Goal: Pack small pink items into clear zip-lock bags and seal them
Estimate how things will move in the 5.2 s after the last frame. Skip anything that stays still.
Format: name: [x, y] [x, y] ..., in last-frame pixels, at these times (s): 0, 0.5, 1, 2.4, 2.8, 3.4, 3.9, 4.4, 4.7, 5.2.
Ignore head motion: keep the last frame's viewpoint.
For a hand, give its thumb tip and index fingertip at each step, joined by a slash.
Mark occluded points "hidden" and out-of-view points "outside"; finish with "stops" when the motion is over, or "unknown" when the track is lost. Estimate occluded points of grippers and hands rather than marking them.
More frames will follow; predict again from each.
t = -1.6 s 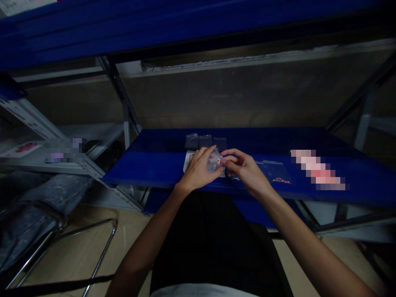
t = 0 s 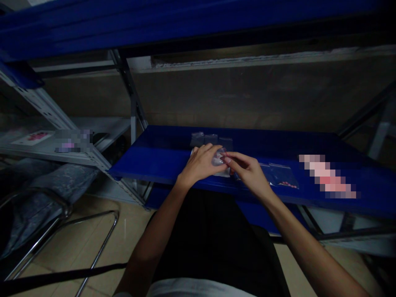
clear zip-lock bag: [218, 158] [211, 157] [203, 152] [202, 154] [198, 153] [193, 152] [199, 154] stops
left hand: [227, 165]/[224, 148] [220, 164]/[218, 148] [208, 152]/[207, 145] [211, 159]/[209, 148] [206, 157]/[204, 148] [199, 155]/[197, 146] [207, 157]/[206, 151] [207, 158]/[204, 148] [208, 157]/[204, 149] [211, 159]/[211, 154]
right hand: [225, 160]/[221, 156] [217, 158]/[215, 154] [216, 147]/[212, 144] [207, 153]/[205, 152] [207, 144]/[205, 145] [206, 150]/[202, 150] [201, 148]/[204, 155] [226, 153]/[222, 154] [224, 152]/[221, 153] [203, 151]/[205, 156]

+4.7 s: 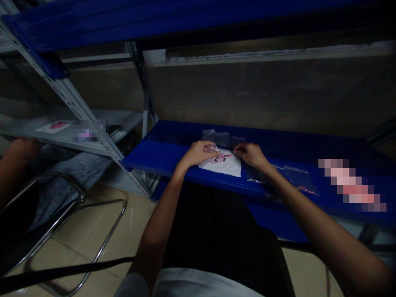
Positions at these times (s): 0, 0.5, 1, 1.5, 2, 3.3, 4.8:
clear zip-lock bag: [210, 151] [211, 154] [210, 152] [209, 151] [214, 154] [211, 153] [229, 158]
left hand: [220, 154]/[217, 146] [224, 156]/[224, 151] [223, 155]/[217, 146] [221, 153]/[215, 146] [227, 158]/[226, 152] [225, 157]/[220, 148] [237, 164]/[233, 154]
right hand: [236, 151]/[233, 152] [217, 148]/[218, 153] [234, 154]/[230, 155] [235, 155]/[231, 157] [222, 149]/[224, 151] [231, 156]/[228, 156] [240, 155]/[236, 155]

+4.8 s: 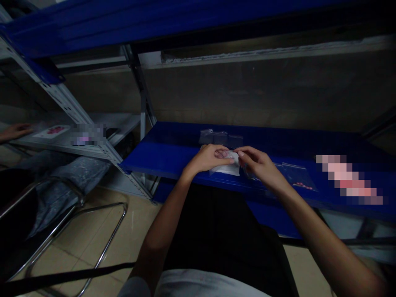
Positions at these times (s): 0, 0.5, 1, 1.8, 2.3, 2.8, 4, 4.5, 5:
clear zip-lock bag: [226, 157] [208, 151] [210, 152] [231, 157] [234, 162] [234, 162] [246, 170] [256, 169] [258, 166]
left hand: [234, 163]/[230, 153] [221, 156]/[216, 146] [223, 158]/[218, 148] [238, 169]/[237, 151] [234, 153]/[231, 151] [237, 153]/[231, 147] [244, 158]/[245, 163] [248, 157]/[251, 158] [249, 162]/[252, 153]
right hand: [237, 154]/[233, 154] [232, 152]/[227, 153] [233, 151]/[230, 153] [236, 164]/[237, 170] [245, 157]/[246, 154] [247, 155]/[247, 150] [245, 160]/[245, 163] [258, 157]/[258, 162] [259, 168]/[263, 163]

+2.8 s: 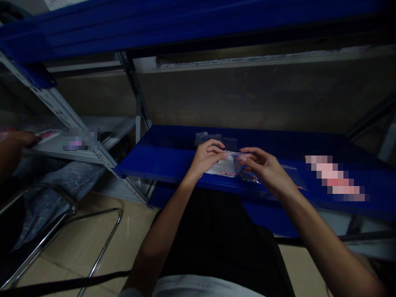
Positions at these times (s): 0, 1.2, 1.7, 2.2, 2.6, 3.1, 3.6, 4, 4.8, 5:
clear zip-lock bag: hidden hidden hidden [256, 166] [256, 170] [249, 171] stops
clear zip-lock bag: [201, 138] [201, 138] [201, 138] [201, 138] [201, 138] [204, 139] [202, 140] [204, 138] [223, 156] [223, 156]
left hand: [231, 155]/[224, 149] [238, 160]/[239, 165] [241, 159]/[244, 159] [243, 163]/[246, 154] [243, 164]/[246, 158] [203, 141]/[199, 138] [202, 142]/[197, 140] [199, 133]/[199, 136] [216, 160]/[218, 148] [217, 154]/[216, 143]
right hand: [240, 157]/[241, 152] [238, 162]/[238, 165] [251, 159]/[251, 163] [253, 169]/[256, 164] [255, 170]/[256, 166] [220, 143]/[217, 138] [210, 139]/[207, 134] [210, 137]/[210, 132] [232, 158]/[236, 161] [232, 159]/[236, 163]

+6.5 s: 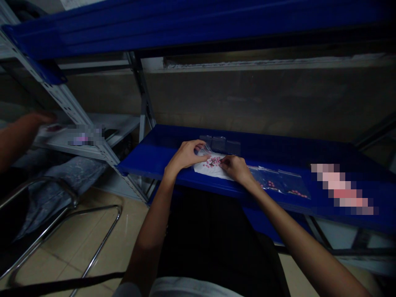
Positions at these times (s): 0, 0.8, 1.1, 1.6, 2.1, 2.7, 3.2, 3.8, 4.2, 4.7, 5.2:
clear zip-lock bag: [202, 151] [211, 159] [212, 158] [214, 157] [212, 156] [204, 155] [204, 154] [207, 160] [205, 158] [204, 161] [206, 163]
left hand: [210, 157]/[208, 146] [217, 166]/[218, 158] [220, 165]/[221, 157] [224, 166]/[224, 155] [222, 163]/[222, 151] [214, 162]/[214, 151] [214, 161]/[212, 150] [218, 166]/[219, 157] [214, 163]/[214, 153] [215, 163]/[212, 154] [218, 163]/[215, 157]
right hand: [222, 164]/[221, 164] [220, 155]/[223, 158] [218, 156]/[218, 156] [216, 154]/[220, 155] [223, 145]/[221, 148] [229, 158]/[223, 158] [225, 162]/[223, 163] [213, 152]/[215, 158] [222, 162]/[218, 163] [220, 162]/[218, 163] [213, 151]/[214, 156]

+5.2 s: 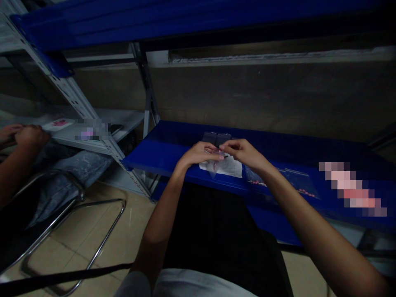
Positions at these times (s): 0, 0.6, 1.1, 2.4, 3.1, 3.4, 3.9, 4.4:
left hand: [224, 160]/[221, 154] [221, 155]/[216, 150] [221, 155]/[216, 151] [219, 157]/[216, 151] [216, 155]/[212, 151] [216, 155]/[212, 152] [218, 159]/[217, 153] [215, 157]/[213, 150]
right hand: [219, 147]/[220, 153] [227, 158]/[224, 159] [227, 158]/[224, 159] [224, 159]/[222, 160] [216, 163]/[213, 163] [218, 160]/[216, 162] [215, 147]/[213, 150] [219, 163]/[216, 162]

